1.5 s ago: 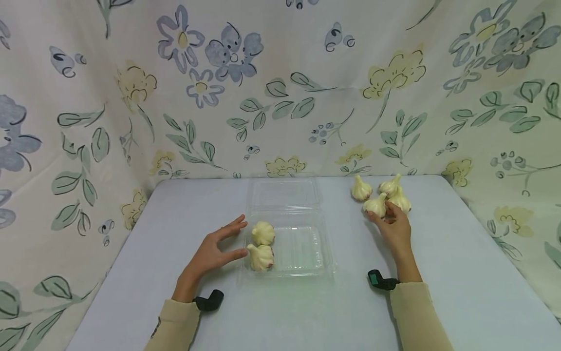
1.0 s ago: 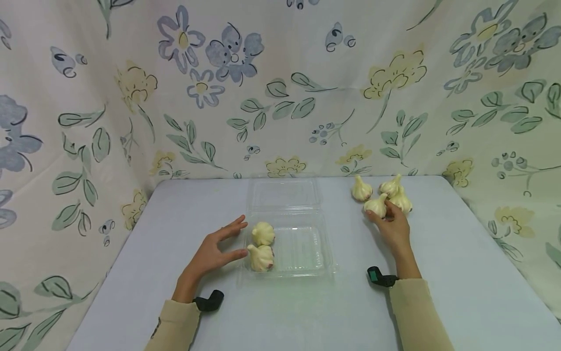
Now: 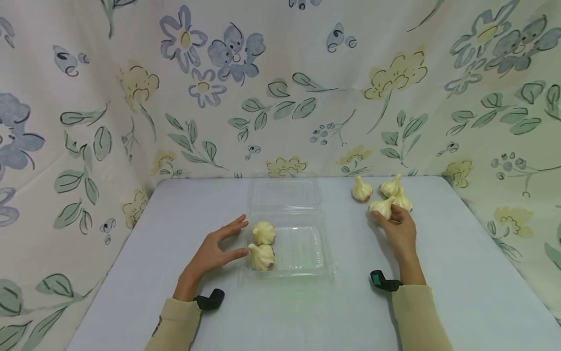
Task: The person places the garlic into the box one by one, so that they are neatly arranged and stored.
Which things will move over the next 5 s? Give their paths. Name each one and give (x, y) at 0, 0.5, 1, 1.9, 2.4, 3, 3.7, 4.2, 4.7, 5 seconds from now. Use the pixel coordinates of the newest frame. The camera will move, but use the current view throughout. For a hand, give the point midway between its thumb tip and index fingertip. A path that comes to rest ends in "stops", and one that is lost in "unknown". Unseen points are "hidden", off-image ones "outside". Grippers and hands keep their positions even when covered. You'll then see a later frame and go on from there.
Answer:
white garlic bulb: (380, 209) (378, 205) (371, 198) (349, 201) (342, 202) (331, 206) (317, 214) (312, 220) (308, 220) (306, 221)
right hand: (384, 209) (381, 206) (376, 197) (351, 201) (344, 202) (331, 206) (318, 214) (311, 220) (308, 222) (307, 223)

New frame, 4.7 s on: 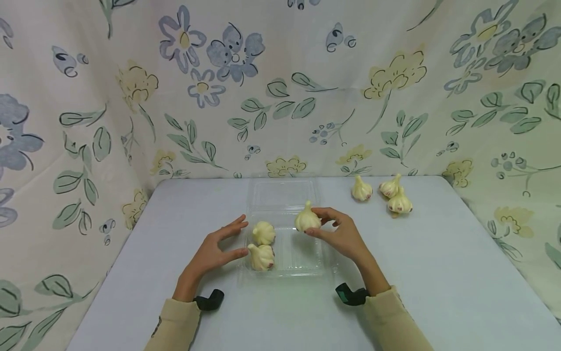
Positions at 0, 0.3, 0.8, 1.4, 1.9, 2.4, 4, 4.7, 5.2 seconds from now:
white garlic bulb: (308, 220) (306, 221) (304, 221) (298, 225) (294, 228) (292, 231) (289, 233) stops
right hand: (308, 222) (306, 223) (303, 222) (299, 226) (294, 230) (291, 234) (289, 234) (290, 233) (294, 227)

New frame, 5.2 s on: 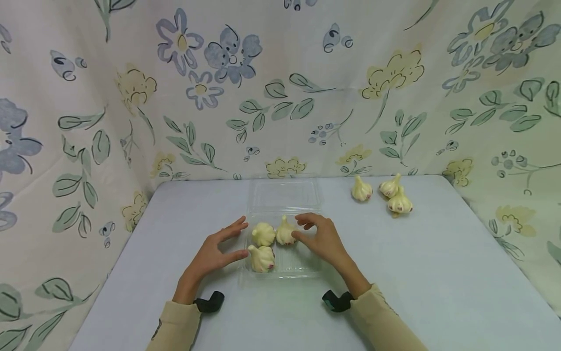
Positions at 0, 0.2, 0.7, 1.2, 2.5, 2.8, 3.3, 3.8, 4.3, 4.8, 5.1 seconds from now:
right hand: (293, 228) (295, 225) (300, 226) (302, 226) (358, 203) (377, 203) (396, 207) (406, 208) (406, 207) (406, 205) (405, 201)

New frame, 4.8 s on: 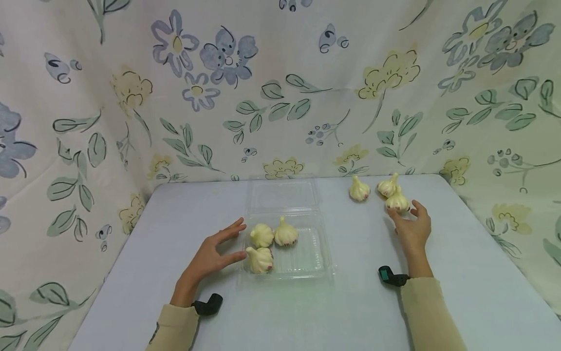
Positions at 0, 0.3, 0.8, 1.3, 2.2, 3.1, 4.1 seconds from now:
white garlic bulb: (397, 203) (397, 203) (398, 202) (399, 203) (393, 207) (381, 207) (351, 208)
right hand: (403, 204) (403, 201) (401, 201) (403, 202) (399, 207) (383, 207) (354, 210)

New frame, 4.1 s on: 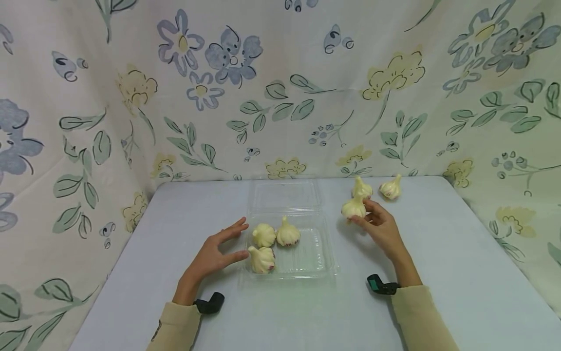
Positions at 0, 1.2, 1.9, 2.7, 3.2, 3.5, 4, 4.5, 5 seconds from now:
white garlic bulb: (354, 209) (337, 212) (326, 218) (313, 227) (304, 234) (298, 240) (292, 250) (291, 255) (289, 256)
right hand: (357, 210) (339, 214) (327, 218) (315, 228) (306, 237) (299, 242) (291, 254) (289, 257) (287, 258)

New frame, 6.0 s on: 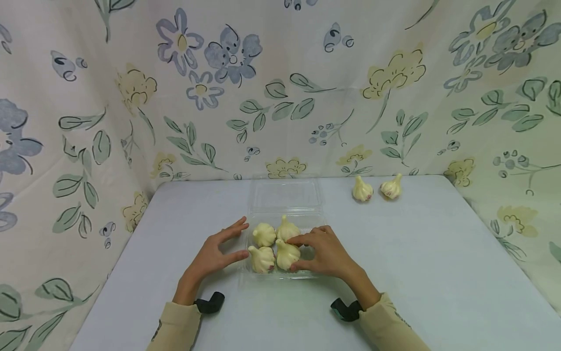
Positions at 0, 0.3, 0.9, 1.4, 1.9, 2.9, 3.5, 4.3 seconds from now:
right hand: (288, 258) (288, 257) (288, 257) (288, 256) (288, 254) (321, 217) (337, 213) (350, 212)

